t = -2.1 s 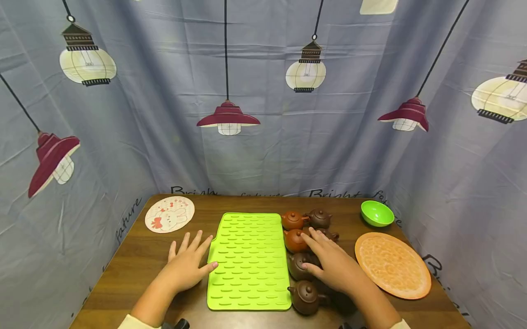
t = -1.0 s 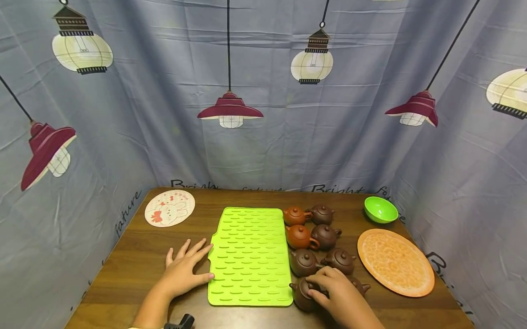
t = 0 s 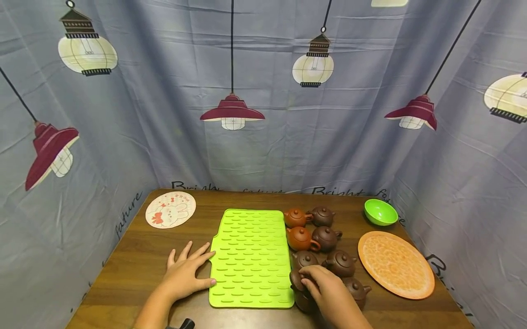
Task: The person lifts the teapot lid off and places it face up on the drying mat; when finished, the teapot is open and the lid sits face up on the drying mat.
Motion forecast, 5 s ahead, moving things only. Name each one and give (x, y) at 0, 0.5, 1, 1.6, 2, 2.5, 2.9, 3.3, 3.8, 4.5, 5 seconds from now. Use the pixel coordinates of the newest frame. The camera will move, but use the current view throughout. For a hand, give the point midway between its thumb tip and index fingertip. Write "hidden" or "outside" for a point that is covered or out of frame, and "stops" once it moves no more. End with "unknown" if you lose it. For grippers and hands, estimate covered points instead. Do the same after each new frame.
large dark brown teapot lid: (298, 280) (269, 279) (238, 284) (224, 288) (226, 288) (227, 289) stops
right hand: (304, 280) (277, 279) (247, 285) (231, 290) (233, 289) (235, 293) (240, 292) (246, 289) (273, 270) (336, 268) (356, 286)

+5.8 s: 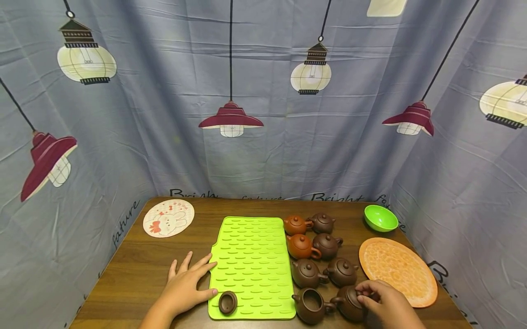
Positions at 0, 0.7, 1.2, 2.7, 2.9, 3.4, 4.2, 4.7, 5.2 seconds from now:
large dark brown teapot lid: (356, 297) (330, 275) (311, 272) (260, 298) stops
right hand: (362, 296) (340, 279) (315, 274) (270, 300) (270, 302) (273, 302) (311, 264) (312, 264) (312, 269)

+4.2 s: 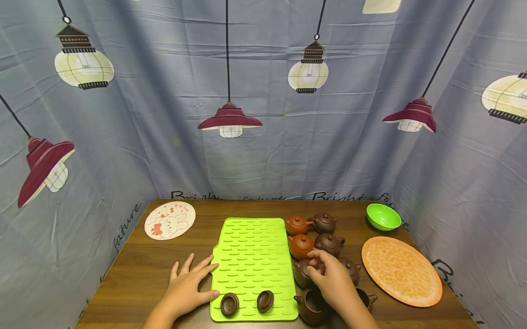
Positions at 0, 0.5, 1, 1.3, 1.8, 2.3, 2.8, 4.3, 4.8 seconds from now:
small dark brown teapot lid: (308, 269) (308, 269) (309, 268) (308, 268) (309, 264) (304, 260) (282, 257) (228, 274) (231, 276)
right hand: (312, 264) (314, 265) (314, 270) (316, 269) (319, 263) (309, 258) (286, 257) (234, 276) (240, 280)

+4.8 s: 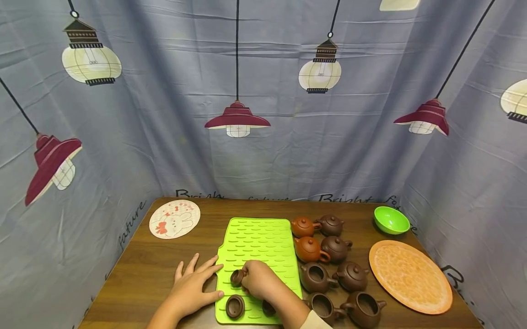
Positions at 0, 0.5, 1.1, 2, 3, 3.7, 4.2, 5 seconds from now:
small dark brown teapot lid: (354, 272) (354, 272) (354, 272) (354, 272) (354, 272) (354, 272) (354, 269) (335, 262)
right hand: (246, 282) (252, 272) (276, 261) (326, 258) (353, 264) (361, 273) (365, 268) (338, 263)

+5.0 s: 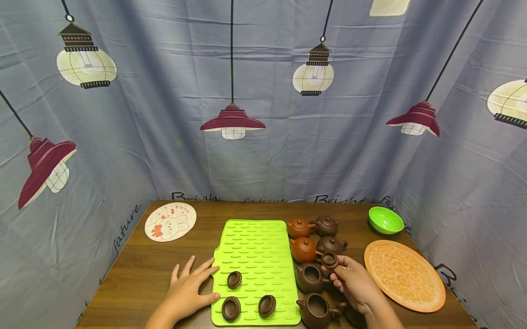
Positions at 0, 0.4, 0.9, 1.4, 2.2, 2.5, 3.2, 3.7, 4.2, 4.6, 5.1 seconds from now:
small dark brown teapot lid: (329, 261) (313, 259) (289, 258) (269, 262) (260, 276) stops
right hand: (333, 263) (316, 260) (292, 259) (274, 263) (268, 277) (270, 279) (278, 270) (297, 250) (310, 242) stops

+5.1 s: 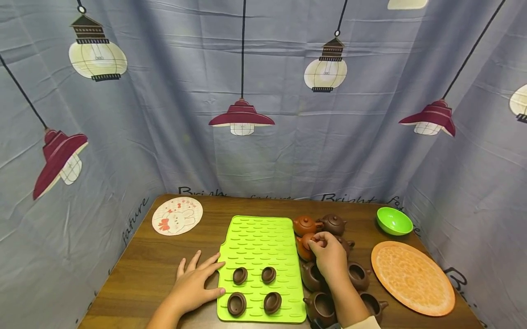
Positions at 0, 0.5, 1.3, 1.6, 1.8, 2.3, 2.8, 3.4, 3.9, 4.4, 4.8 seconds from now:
orange-red clay teapot lid: (310, 241) (304, 240) (288, 242) (281, 243) (273, 239) (252, 243) (241, 250) stops
right hand: (317, 242) (311, 240) (294, 243) (287, 244) (278, 241) (259, 244) (251, 252) (248, 253) (254, 251) (274, 244) (299, 236)

